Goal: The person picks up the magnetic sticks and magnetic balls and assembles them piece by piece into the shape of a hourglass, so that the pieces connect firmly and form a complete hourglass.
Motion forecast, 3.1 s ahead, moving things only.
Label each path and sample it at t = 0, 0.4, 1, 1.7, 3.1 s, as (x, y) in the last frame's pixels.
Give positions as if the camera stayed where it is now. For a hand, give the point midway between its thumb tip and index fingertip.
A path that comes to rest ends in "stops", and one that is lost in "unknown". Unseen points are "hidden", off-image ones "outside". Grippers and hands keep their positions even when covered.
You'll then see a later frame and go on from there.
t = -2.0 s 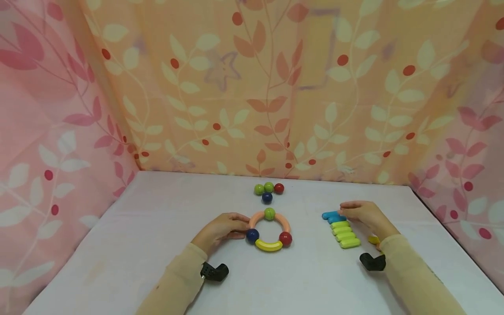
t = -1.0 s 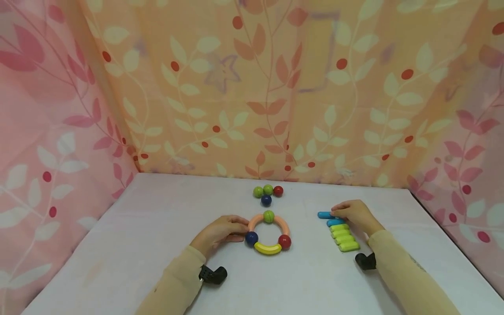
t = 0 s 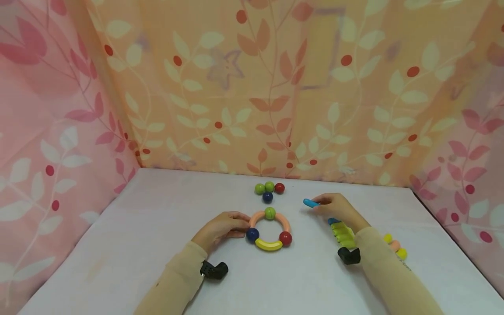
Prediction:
green magnetic ball: (270, 214) (270, 214) (270, 214) (270, 214) (257, 215)
pink curved magnetic stick: (256, 218) (256, 218) (255, 218) (255, 218) (253, 230)
dark blue magnetic ball: (252, 234) (252, 234) (252, 234) (252, 234) (264, 242)
yellow curved magnetic stick: (269, 246) (269, 246) (269, 246) (269, 246) (282, 240)
red magnetic ball: (285, 237) (285, 237) (285, 237) (285, 237) (285, 223)
pink curved magnetic stick: (283, 220) (283, 220) (283, 220) (283, 220) (274, 214)
blue straight magnetic stick: (311, 203) (290, 204) (276, 205) (273, 207) (262, 206)
right hand: (311, 206) (290, 206) (275, 207) (273, 209) (285, 221)

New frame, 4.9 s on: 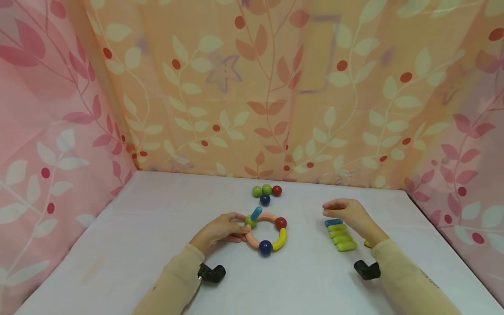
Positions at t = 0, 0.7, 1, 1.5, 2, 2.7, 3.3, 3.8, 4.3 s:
blue straight magnetic stick: (333, 222) (333, 222) (333, 222) (330, 220) (323, 211) (293, 212) (280, 216) stops

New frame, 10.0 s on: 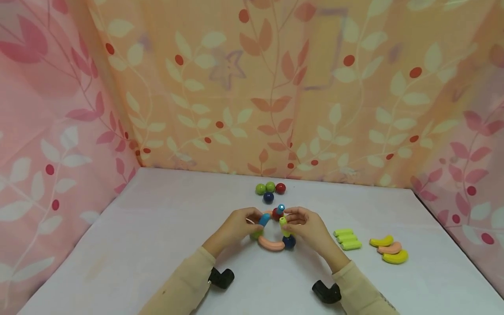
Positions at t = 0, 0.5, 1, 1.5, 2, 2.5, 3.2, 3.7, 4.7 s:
blue straight magnetic stick: (281, 209) (280, 210) (276, 215) stops

